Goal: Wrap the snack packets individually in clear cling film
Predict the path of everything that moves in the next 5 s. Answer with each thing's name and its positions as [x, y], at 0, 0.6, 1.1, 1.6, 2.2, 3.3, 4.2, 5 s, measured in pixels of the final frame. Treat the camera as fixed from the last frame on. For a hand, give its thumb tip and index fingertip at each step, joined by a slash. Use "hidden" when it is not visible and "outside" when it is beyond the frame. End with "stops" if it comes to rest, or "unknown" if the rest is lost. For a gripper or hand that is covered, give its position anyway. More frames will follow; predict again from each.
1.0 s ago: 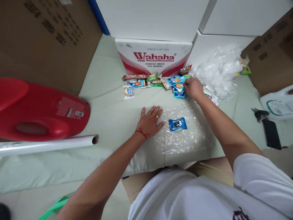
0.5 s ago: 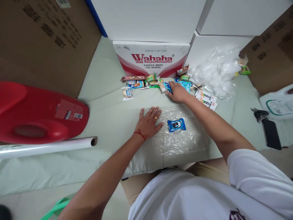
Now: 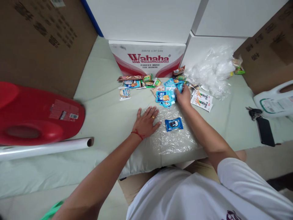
brown snack packet: [179, 71] [179, 71] [179, 71] [179, 71] [177, 74] [178, 123] [174, 127] [175, 126]
light blue cracker packets: [168, 95] [159, 99] stops
small green snack packet: [181, 78] [181, 78] [183, 82] [182, 88] [182, 93] stops
right hand: [174, 87]/[177, 82] [176, 89]/[173, 89] [189, 83]/[187, 82] unknown

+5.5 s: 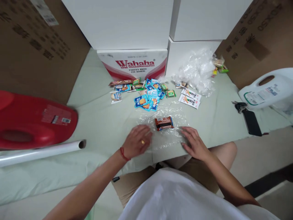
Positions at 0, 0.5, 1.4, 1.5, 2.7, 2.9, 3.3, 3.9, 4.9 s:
clear cling film sheet: [166, 127] [165, 127] [163, 121] [162, 121] [157, 120] [157, 120] [157, 120] [158, 120] [164, 119]
left hand: [149, 141]/[154, 131] [147, 146]/[150, 143] [145, 124]/[141, 130] [144, 124]/[140, 129] [141, 117]/[136, 117] [141, 118]/[137, 117] [141, 114]/[138, 117] [142, 109]/[137, 114] [161, 126]/[161, 118]
right hand: [184, 144]/[182, 130] [187, 137]/[182, 135] [177, 112]/[181, 115] [176, 113]/[180, 116] [160, 127]/[155, 122] [160, 127]/[155, 122] [160, 127]/[155, 122] [161, 127]/[155, 122] [166, 125]/[159, 118]

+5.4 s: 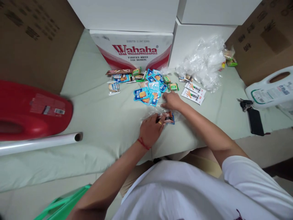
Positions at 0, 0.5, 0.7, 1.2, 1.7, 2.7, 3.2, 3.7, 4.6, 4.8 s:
dark blue snack packet: hidden hidden hidden hidden hidden [166, 122] [161, 128] [163, 129] hidden hidden
brown snack packet: [167, 118] [168, 118] [166, 120] [161, 122] [161, 122] [163, 119] [161, 123] [162, 123] hidden hidden
clear cling film sheet: [164, 115] [164, 116] [164, 119] [159, 122] [156, 122] [163, 122] [161, 124] [169, 120] [174, 118] [173, 120]
left hand: [164, 124]/[165, 116] [165, 124]/[166, 116] [164, 124]/[165, 119] [151, 118]/[147, 109] [133, 123]/[134, 127] [153, 126]/[150, 125] [150, 131]/[149, 130] [161, 117]/[163, 120] [168, 125]/[171, 120] [169, 125]/[171, 120]
right hand: [162, 106]/[163, 101] [164, 107]/[165, 107] [166, 118]/[165, 120] [167, 127]/[161, 128] [167, 127]/[162, 129] [180, 123]/[179, 127] [163, 129]/[156, 125] [168, 130]/[165, 112] [177, 113]/[179, 114] [177, 112]/[178, 114]

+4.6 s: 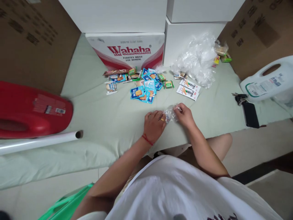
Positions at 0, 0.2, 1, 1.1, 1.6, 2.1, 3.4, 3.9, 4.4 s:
dark blue snack packet: hidden hidden hidden hidden hidden [152, 117] [175, 116] [221, 97] [223, 62]
clear cling film sheet: [169, 114] [167, 116] [156, 118] [156, 118] [152, 120] [152, 117] [175, 116] [220, 98] [223, 62]
left hand: [164, 121]/[166, 116] [164, 121]/[167, 116] [154, 115]/[153, 116] [155, 114]/[153, 116] [155, 112]/[154, 117] [151, 106]/[152, 111] [171, 120]/[163, 109] [133, 118]/[134, 118] [137, 118]/[139, 118]
right hand: [172, 109]/[174, 110] [171, 108]/[173, 109] [150, 130]/[147, 124] [149, 135]/[146, 129] [165, 128]/[156, 119] [161, 111]/[157, 106] [181, 117]/[183, 114] [229, 96]/[230, 98] [209, 84]/[210, 83]

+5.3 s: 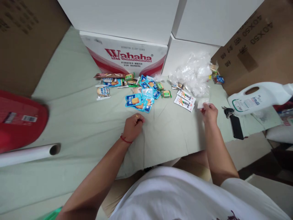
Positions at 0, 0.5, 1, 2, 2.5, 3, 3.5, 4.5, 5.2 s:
clear cling film sheet: [203, 101] [159, 124] [163, 124] [155, 123] [160, 128] [159, 124] [163, 129] [163, 136] [166, 136]
left hand: [142, 123]/[144, 122] [160, 123]/[158, 124] [154, 123]/[151, 125] [157, 123]/[155, 126] [158, 125]/[156, 128] [154, 125]/[150, 125] [156, 127]/[151, 128] [161, 126]/[156, 136] [160, 129]/[151, 138]
right hand: [202, 103]/[203, 105] [159, 126]/[159, 125] [172, 119]/[172, 121] [159, 129]/[161, 126] [164, 126]/[165, 126] [176, 121]/[175, 122] [170, 120]/[171, 121] [167, 140]/[165, 130] [181, 132]/[178, 123]

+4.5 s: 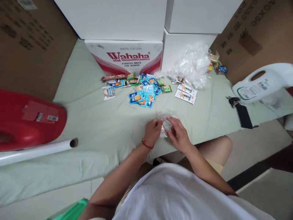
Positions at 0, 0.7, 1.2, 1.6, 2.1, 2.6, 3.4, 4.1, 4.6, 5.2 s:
clear cling film sheet: [165, 126] [167, 126] [170, 130] [170, 129] [170, 131] [162, 117] [164, 115] [166, 118] [165, 116] [168, 122]
left hand: [163, 118]/[159, 128] [161, 120]/[154, 130] [163, 136]/[159, 134] [155, 137]/[155, 134] [161, 126]/[161, 127] [153, 119]/[154, 119] [168, 126]/[160, 114] [163, 121]/[161, 126] [154, 115]/[159, 119] [174, 134]/[168, 123]
right hand: [169, 130]/[166, 121] [181, 121]/[180, 114] [179, 116]/[180, 124] [181, 115]/[182, 123] [178, 117]/[178, 121] [163, 129]/[168, 130] [173, 120]/[176, 122] [164, 121]/[162, 123] [175, 117]/[177, 120] [174, 116]/[176, 119]

